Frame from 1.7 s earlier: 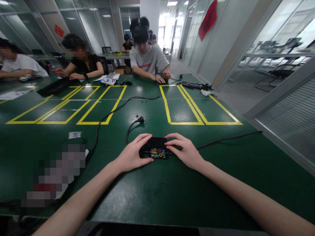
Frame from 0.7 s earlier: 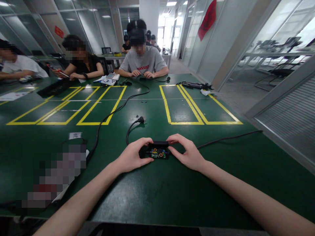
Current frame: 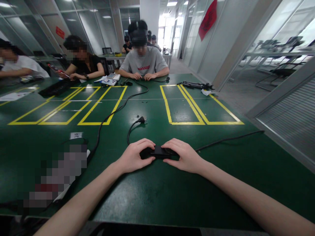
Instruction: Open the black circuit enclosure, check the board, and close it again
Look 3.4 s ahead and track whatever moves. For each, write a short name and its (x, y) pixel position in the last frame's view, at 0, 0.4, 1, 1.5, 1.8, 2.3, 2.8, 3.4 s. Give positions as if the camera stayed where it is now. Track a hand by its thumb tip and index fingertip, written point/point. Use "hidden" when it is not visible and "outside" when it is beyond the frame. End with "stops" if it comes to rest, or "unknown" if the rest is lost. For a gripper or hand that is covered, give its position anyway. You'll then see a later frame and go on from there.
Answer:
black enclosure base: (159, 156) (160, 157) (160, 157) (160, 161) (161, 157) (165, 159) (165, 156) (163, 161)
black enclosure cover: (159, 151) (159, 151) (160, 153) (160, 157) (161, 153) (165, 156) (165, 151) (164, 157)
left hand: (153, 158)/(155, 152) (153, 159)/(156, 150) (160, 161)/(157, 152) (159, 155)/(160, 156) (160, 159)/(158, 152) (158, 159)/(169, 149) (161, 159)/(166, 142) (164, 167)/(169, 146)
right hand: (164, 159)/(161, 151) (163, 159)/(162, 152) (164, 159)/(164, 153) (168, 159)/(159, 160) (163, 160)/(161, 152) (167, 148)/(165, 156) (164, 160)/(161, 146) (166, 162)/(159, 153)

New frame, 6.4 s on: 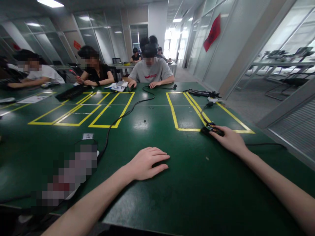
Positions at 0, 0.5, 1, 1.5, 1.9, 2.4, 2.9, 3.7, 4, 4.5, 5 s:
black enclosure base: (207, 132) (169, 179) (169, 170) stops
black enclosure cover: (213, 125) (193, 133) (164, 145) stops
circuit board with power cord: (214, 130) (167, 166) (166, 158) (166, 154) (164, 154) (166, 154) (164, 155) (166, 158) (165, 166) stops
left hand: (168, 167)/(171, 160) (168, 176)/(162, 164) (162, 165)/(162, 157) (161, 160)/(163, 150) (157, 155)/(159, 153) (155, 154)/(157, 153) (155, 154)/(156, 154) (155, 158)/(156, 159) (154, 166)/(154, 167) (155, 166)/(156, 167) (155, 164)/(157, 165)
right hand: (210, 131)/(211, 128) (167, 173)/(161, 163) (173, 163)/(169, 156) (170, 158)/(167, 153) (171, 157)/(169, 153) (176, 151)/(166, 149) (175, 153)/(166, 152) (178, 157)/(167, 154) (176, 163)/(167, 161) (175, 166)/(168, 164) (176, 173)/(173, 164)

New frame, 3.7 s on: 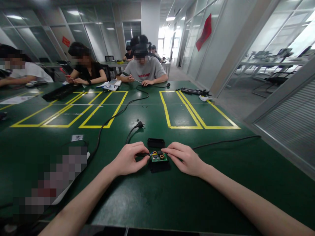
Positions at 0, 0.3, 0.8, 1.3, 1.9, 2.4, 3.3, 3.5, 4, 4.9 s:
black enclosure base: (159, 167) (159, 167) (159, 169) (159, 167) (158, 164) (159, 161) (158, 160) (159, 164) stops
black enclosure cover: (156, 143) (156, 143) (156, 143) (156, 143) (156, 143) (156, 143) (158, 143) (159, 148) (159, 150) (160, 157)
circuit board with power cord: (158, 156) (158, 164) (159, 164) (158, 163) (158, 160) (159, 157) (158, 156) (159, 159) (159, 161) hidden
left hand: (148, 156)/(148, 157) (147, 165)/(147, 166) (147, 165)/(148, 166) (147, 163)/(150, 164) (149, 159)/(147, 164) (147, 157)/(150, 158) (155, 167)/(155, 137) (154, 167)/(156, 137) (154, 168)/(157, 147) (153, 168)/(155, 156)
right hand: (169, 155)/(159, 153) (168, 161)/(159, 159) (167, 163)/(161, 162) (168, 171)/(165, 162) (167, 167)/(167, 163) (171, 159)/(168, 161) (166, 150)/(160, 142) (167, 152)/(161, 145) (167, 154)/(162, 148) (167, 157)/(169, 161)

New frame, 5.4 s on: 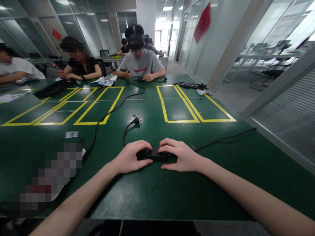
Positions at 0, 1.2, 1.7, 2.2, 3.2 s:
left hand: (151, 160)/(152, 152) (156, 161)/(157, 148) (157, 160)/(157, 150) (156, 156)/(154, 156) (158, 157)/(154, 151)
right hand: (161, 166)/(158, 154) (160, 151)/(158, 152) (161, 161)/(157, 151) (163, 163)/(158, 156) (161, 157)/(156, 146)

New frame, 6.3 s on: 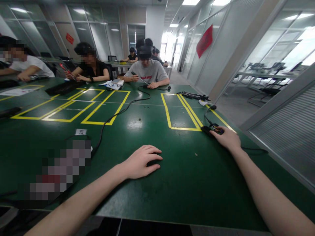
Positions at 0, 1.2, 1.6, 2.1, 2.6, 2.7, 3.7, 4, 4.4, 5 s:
black enclosure base: hidden (160, 176) (163, 159) (164, 155) (165, 154) (165, 154) (164, 154) (162, 153) (162, 151) (160, 147)
circuit board with power cord: hidden (162, 160) (166, 150) (164, 145) (163, 145) (163, 143) (164, 151) (162, 150) (162, 148) (160, 144)
left hand: (159, 167)/(163, 162) (163, 170)/(164, 152) (155, 152)/(158, 149) (151, 146)/(154, 145) (148, 143)/(151, 142) (148, 142)/(151, 141) (153, 150)/(157, 149) (152, 150)/(155, 148) (153, 152)/(154, 147) (157, 152)/(155, 133)

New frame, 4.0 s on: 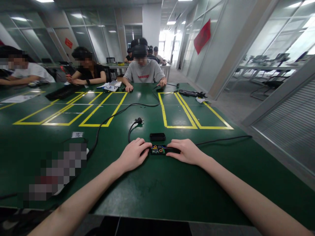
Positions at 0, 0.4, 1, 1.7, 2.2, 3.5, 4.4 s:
black enclosure cover: (157, 137) (157, 137) (157, 137) (158, 137) (159, 143) (158, 151) (159, 151)
left hand: (148, 149)/(152, 148) (149, 151)/(150, 147) (153, 151)/(151, 132) (154, 152)/(154, 131) (153, 151)/(152, 145) (158, 158)/(155, 154) (160, 152)/(154, 155)
right hand: (166, 154)/(167, 151) (164, 151)/(166, 147) (163, 141)/(161, 133) (164, 145)/(161, 140) (165, 148)/(160, 144) (159, 158)/(160, 152) (159, 157)/(156, 147)

